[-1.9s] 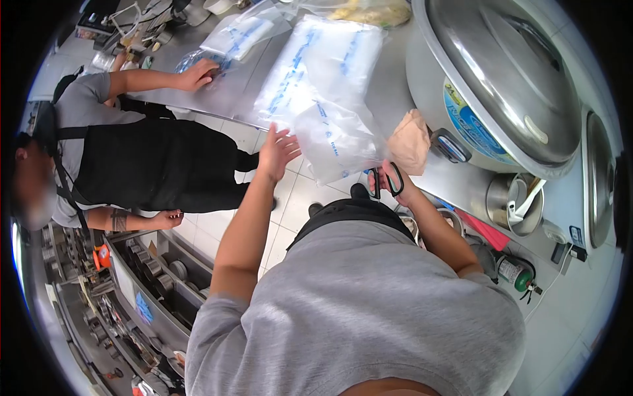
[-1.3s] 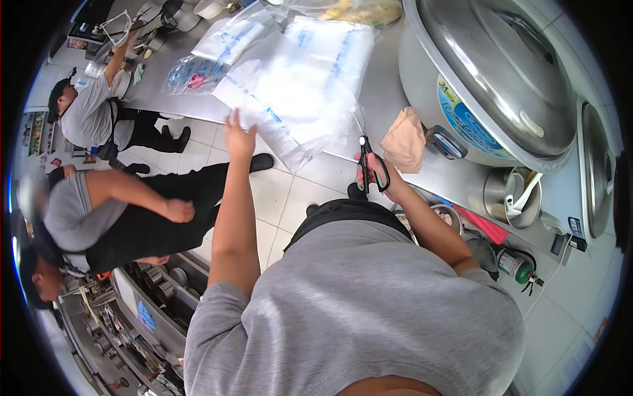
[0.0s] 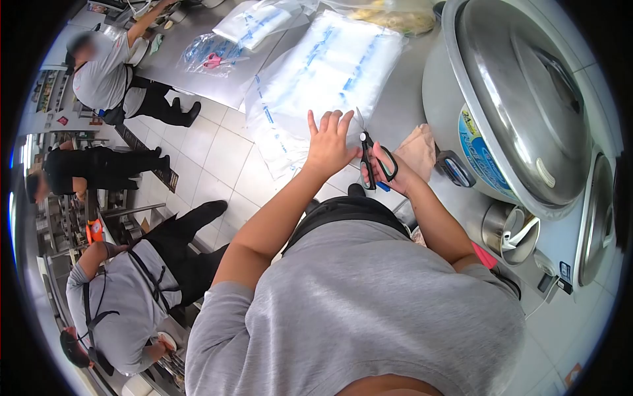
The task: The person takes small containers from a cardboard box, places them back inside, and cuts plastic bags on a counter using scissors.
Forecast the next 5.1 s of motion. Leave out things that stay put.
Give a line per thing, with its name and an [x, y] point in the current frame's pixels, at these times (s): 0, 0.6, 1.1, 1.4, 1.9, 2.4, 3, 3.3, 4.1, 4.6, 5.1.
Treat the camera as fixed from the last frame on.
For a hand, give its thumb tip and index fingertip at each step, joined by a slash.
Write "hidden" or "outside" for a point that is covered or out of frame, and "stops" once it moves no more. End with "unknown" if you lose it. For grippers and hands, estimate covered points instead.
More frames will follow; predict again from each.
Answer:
black-handled scissors: [369, 148] [367, 147] [371, 144] [378, 132] [377, 84] [387, 71] [359, 152] [346, 135] [355, 131] [361, 130] [361, 131]
clear plastic bag with blue print: [295, 124] [295, 121] [320, 123] [328, 122] [340, 129] [299, 89] [302, 73] [306, 75] [304, 76] stops
left hand: [357, 149]/[350, 113] [345, 142]/[348, 135] [357, 151]/[362, 142] [359, 160]/[367, 152] [361, 196]/[368, 191] [265, 131]/[270, 132] [333, 104]/[332, 102] [339, 100]/[338, 98] [346, 106]/[348, 94] [343, 105]/[346, 104] [348, 104]/[348, 102]
right hand: [379, 140]/[359, 158] [382, 137]/[357, 160] [384, 141]/[352, 152] [388, 130]/[366, 146] [382, 80]/[365, 94] [364, 81]/[378, 73] [356, 156]/[349, 156] [348, 136]/[338, 146] [370, 132]/[343, 142] [354, 134]/[355, 144] [354, 134]/[353, 142]

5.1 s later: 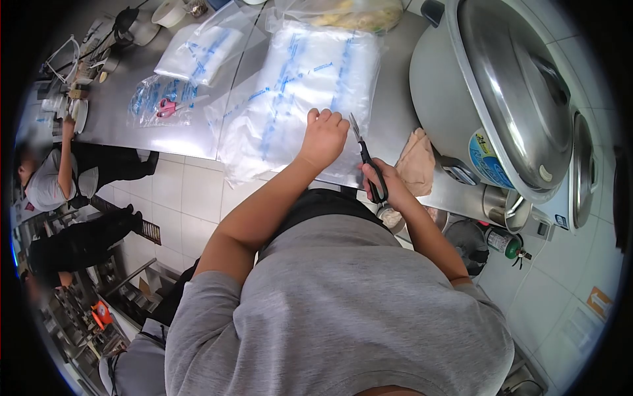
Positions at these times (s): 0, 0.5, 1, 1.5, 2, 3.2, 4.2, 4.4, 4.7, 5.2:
black-handled scissors: [366, 158] [364, 152] [373, 118] [374, 82] [358, 95] [358, 145] [355, 145] stops
clear plastic bag with blue print: [287, 114] [285, 111] [297, 119] [290, 121] [274, 112] [282, 112] [282, 117] [281, 114] [282, 109] [284, 109]
left hand: [344, 131]/[344, 129] [346, 142]/[350, 138] [359, 175]/[363, 172] [341, 191]/[346, 186] [253, 184]/[262, 174] [313, 142]/[302, 130] [313, 141]/[317, 131] [319, 140]/[319, 120] [322, 129]/[323, 127] [320, 134]/[326, 125]
right hand: [362, 165]/[359, 170] [361, 157]/[359, 167] [370, 115]/[365, 132] [357, 91]/[373, 83] [346, 108]/[355, 96] [356, 152]/[357, 159] [376, 135]/[346, 161] [367, 144]/[342, 164] [369, 141]/[339, 161] [376, 137]/[340, 160]

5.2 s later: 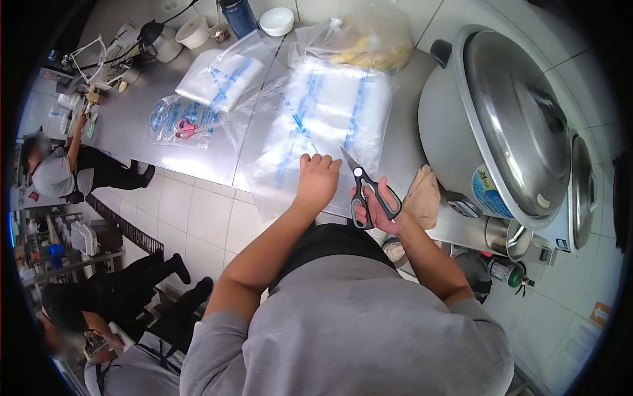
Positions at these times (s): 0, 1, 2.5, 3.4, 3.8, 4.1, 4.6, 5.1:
black-handled scissors: [363, 181] [380, 137] [334, 113] [381, 193] [385, 194] [388, 205] [377, 218] [367, 218]
clear plastic bag with blue print: [302, 144] [328, 155] [313, 164] [319, 159] [319, 162] [316, 165] [314, 176] [318, 174]
left hand: [335, 169]/[340, 161] [350, 211]/[361, 203] [318, 200]/[322, 192] [333, 192]/[336, 188] [327, 199]/[329, 192] [316, 198]/[311, 194] [321, 206]/[325, 210] [336, 207]/[339, 211]
right hand: [387, 174]/[353, 195] [392, 139]/[361, 145] [339, 135]/[346, 113] [389, 215]/[390, 186] [390, 214]/[391, 192] [396, 221]/[388, 212] [386, 227]/[379, 228] [372, 224]/[369, 230]

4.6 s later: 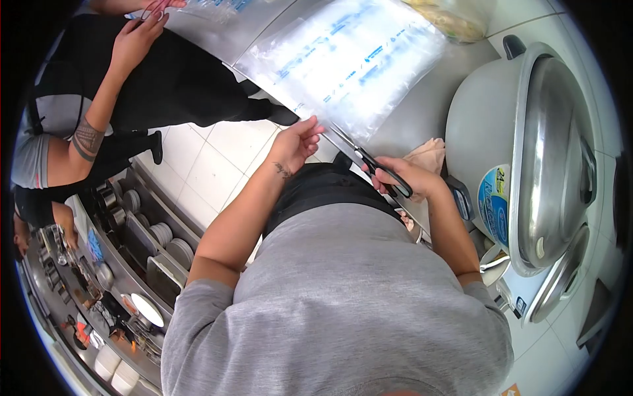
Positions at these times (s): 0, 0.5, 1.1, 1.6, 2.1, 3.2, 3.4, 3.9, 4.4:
black-handled scissors: [367, 158] [357, 153] [345, 144] [342, 139] [335, 138] [317, 120] [315, 119] [312, 115] [303, 98]
clear plastic bag with blue print: [321, 84] [326, 84] [325, 81] [326, 74] [322, 76] [319, 77] [318, 74] [332, 69] [335, 70]
left hand: [313, 117]/[315, 124] [329, 126]/[330, 132] [330, 135]/[329, 140] [272, 96]/[301, 118] [300, 110]/[300, 116] [296, 112]/[303, 123] [251, 89]/[279, 101] [276, 92]/[278, 98] [282, 94]/[286, 97]
right hand: [372, 171]/[364, 171] [358, 160]/[352, 167] [353, 153]/[348, 161] [345, 148]/[346, 156] [339, 143]/[332, 152] [318, 129]/[321, 134] [318, 129]/[321, 135] [311, 118]/[318, 130] [301, 106]/[307, 111]

